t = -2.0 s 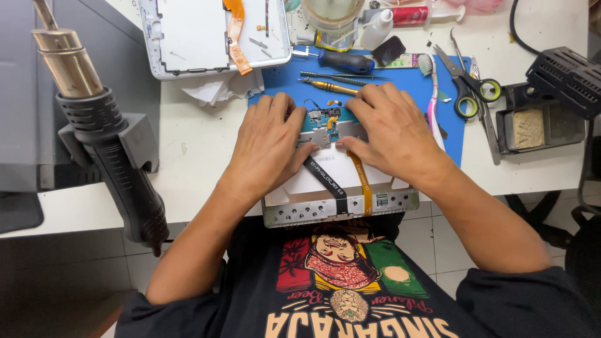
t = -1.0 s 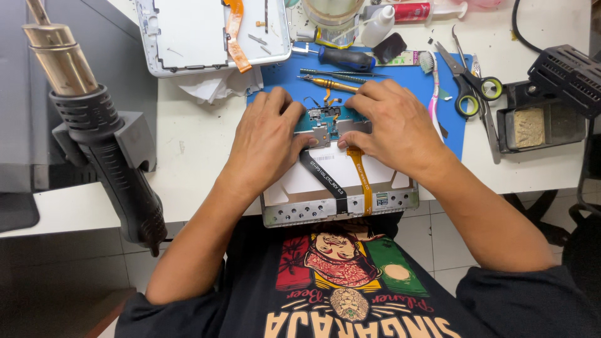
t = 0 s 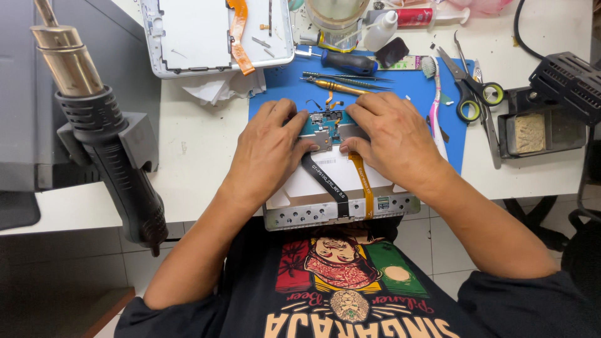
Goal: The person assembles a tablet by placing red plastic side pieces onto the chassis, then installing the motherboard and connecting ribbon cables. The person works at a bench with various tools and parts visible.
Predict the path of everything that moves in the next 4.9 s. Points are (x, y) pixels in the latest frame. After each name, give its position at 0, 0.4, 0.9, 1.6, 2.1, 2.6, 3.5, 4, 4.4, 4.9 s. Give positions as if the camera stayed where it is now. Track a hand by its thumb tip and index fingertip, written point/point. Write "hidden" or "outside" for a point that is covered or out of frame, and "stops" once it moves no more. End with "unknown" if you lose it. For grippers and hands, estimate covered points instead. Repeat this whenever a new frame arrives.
left hand: (314, 142)/(306, 116) (315, 150)/(305, 115) (315, 151)/(302, 124) (316, 148)/(322, 124) (314, 151)/(318, 116) (313, 152)/(316, 121) (317, 151)/(315, 130) (333, 151)/(332, 133) (366, 169)/(371, 144) (374, 159)/(376, 132)
right hand: (345, 143)/(349, 111) (344, 146)/(350, 109) (346, 143)/(348, 114) (345, 146)/(348, 113) (353, 151)/(353, 113) (352, 148)/(349, 114) (342, 172)/(353, 132) (337, 183)/(360, 137) (369, 173)/(374, 138) (376, 165)/(392, 121)

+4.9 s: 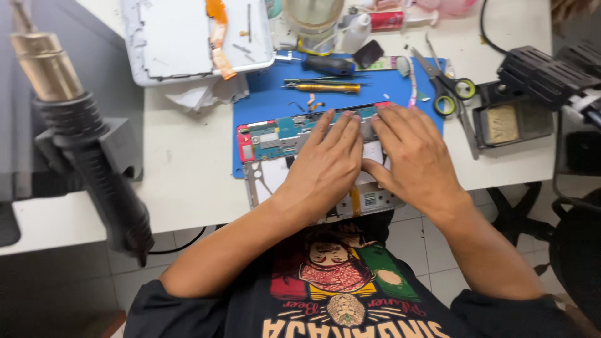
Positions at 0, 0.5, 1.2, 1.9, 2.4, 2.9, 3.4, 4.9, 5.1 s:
left hand: (359, 156)/(359, 130) (360, 151)/(367, 121) (360, 144)/(372, 118) (355, 147)/(373, 123) (350, 156)/(369, 130) (342, 155)/(358, 127) (284, 166)/(268, 145) (286, 152)/(271, 123) (285, 152)/(268, 125)
right hand: (362, 162)/(373, 119) (362, 164)/(372, 122) (383, 124)/(382, 113) (379, 146)/(381, 116) (377, 154)/(378, 118) (368, 152)/(371, 120) (333, 171)/(330, 138) (306, 147)/(307, 115) (306, 149)/(307, 114)

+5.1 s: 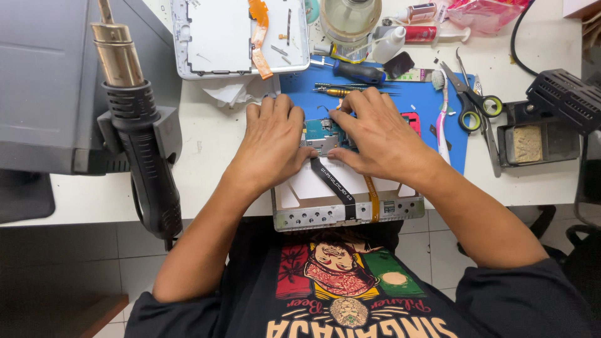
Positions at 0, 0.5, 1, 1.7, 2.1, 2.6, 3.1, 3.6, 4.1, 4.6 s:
open tablet chassis with blue motherboard: (347, 171) (347, 171) (347, 171) (348, 172) (350, 178) (356, 178) (364, 180) (361, 172) (360, 172) (360, 160)
left hand: (310, 153)/(296, 126) (318, 148)/(313, 120) (317, 153)/(309, 118) (317, 154)/(307, 122) (319, 163)/(311, 124) (324, 135)/(321, 129) (330, 142)/(326, 141) (326, 143)/(323, 139) (322, 140)/(321, 139) (302, 121)/(308, 127)
right hand: (331, 153)/(335, 118) (350, 154)/(355, 123) (357, 147)/(361, 114) (356, 152)/(359, 116) (359, 158)/(358, 110) (388, 125)/(375, 127) (390, 131)/(391, 132) (397, 122)/(393, 118) (397, 122)/(393, 120) (396, 109)/(391, 104)

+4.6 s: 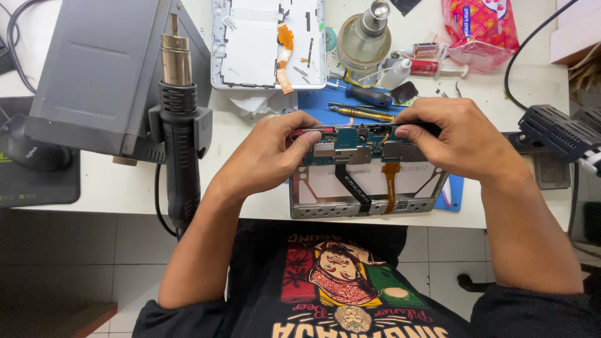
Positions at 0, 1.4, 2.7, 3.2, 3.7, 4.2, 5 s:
left hand: (318, 133)/(321, 139) (310, 117)/(317, 122) (312, 115)/(319, 118) (320, 115)/(316, 124) (319, 117)/(317, 123) (326, 129)/(317, 120) (319, 114)/(316, 123)
right hand: (400, 130)/(395, 126) (374, 184)/(385, 182) (347, 200)/(361, 194) (358, 133)/(363, 108) (344, 141)/(358, 123) (397, 131)/(390, 113) (378, 112)/(380, 124)

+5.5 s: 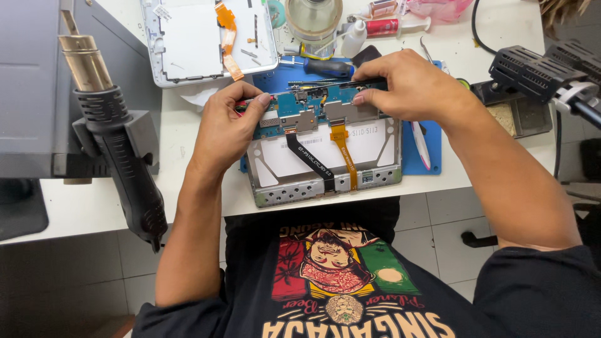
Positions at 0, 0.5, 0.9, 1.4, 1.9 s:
open tablet chassis with blue motherboard: (325, 145) (322, 152) (325, 162) (327, 166) (325, 168)
left hand: (267, 96)/(267, 106) (267, 105)/(266, 108) (274, 113)/(266, 113) (275, 121)/(266, 119) (282, 115)/(282, 111)
right hand: (358, 98)/(354, 87) (359, 120)/(359, 89) (361, 127)/(360, 103) (360, 130)/(361, 106) (327, 98)/(318, 99)

